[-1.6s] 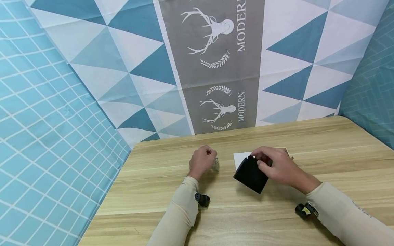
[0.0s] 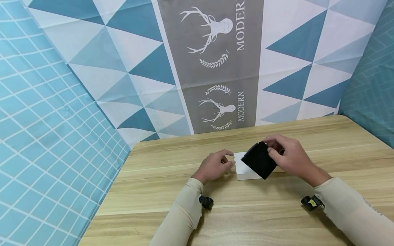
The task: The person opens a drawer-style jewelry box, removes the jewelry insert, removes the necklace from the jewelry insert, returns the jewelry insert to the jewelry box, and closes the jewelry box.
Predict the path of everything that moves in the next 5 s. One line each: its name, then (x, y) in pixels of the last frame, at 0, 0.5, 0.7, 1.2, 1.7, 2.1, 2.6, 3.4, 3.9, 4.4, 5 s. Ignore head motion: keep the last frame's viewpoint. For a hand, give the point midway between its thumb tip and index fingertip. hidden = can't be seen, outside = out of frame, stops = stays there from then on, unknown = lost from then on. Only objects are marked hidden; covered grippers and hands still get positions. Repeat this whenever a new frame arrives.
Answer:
black jewelry insert: (260, 160) (263, 156) (264, 153) (266, 151) (269, 149) (270, 148) (272, 148) (274, 149) (274, 150) stops
right hand: (265, 146) (269, 142) (271, 140) (275, 139) (279, 137) (281, 137) (283, 137) (284, 138) (284, 139) (283, 141) (282, 142)

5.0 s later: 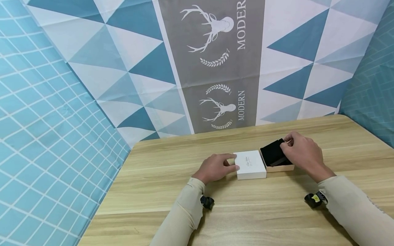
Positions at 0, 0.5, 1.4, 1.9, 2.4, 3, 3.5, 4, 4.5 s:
right hand: (283, 142) (284, 143) (283, 146) (283, 146) (285, 146) (280, 148) stops

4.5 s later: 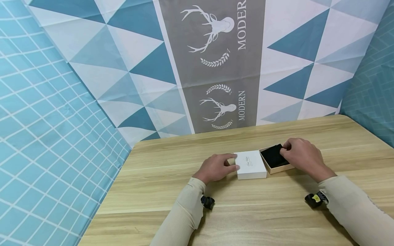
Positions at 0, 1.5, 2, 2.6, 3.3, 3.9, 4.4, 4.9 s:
right hand: (281, 150) (281, 152) (281, 153) (282, 153) (282, 156) (282, 160) stops

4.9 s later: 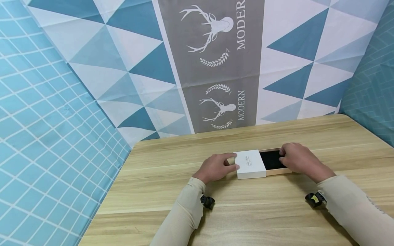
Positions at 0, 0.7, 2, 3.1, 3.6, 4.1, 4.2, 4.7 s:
right hand: (279, 159) (277, 159) (274, 160) (273, 160) stops

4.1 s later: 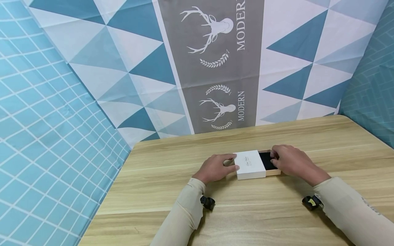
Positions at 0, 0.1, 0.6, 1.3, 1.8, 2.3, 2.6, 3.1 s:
right hand: (270, 161) (270, 161) (269, 161) (266, 161) (264, 161) stops

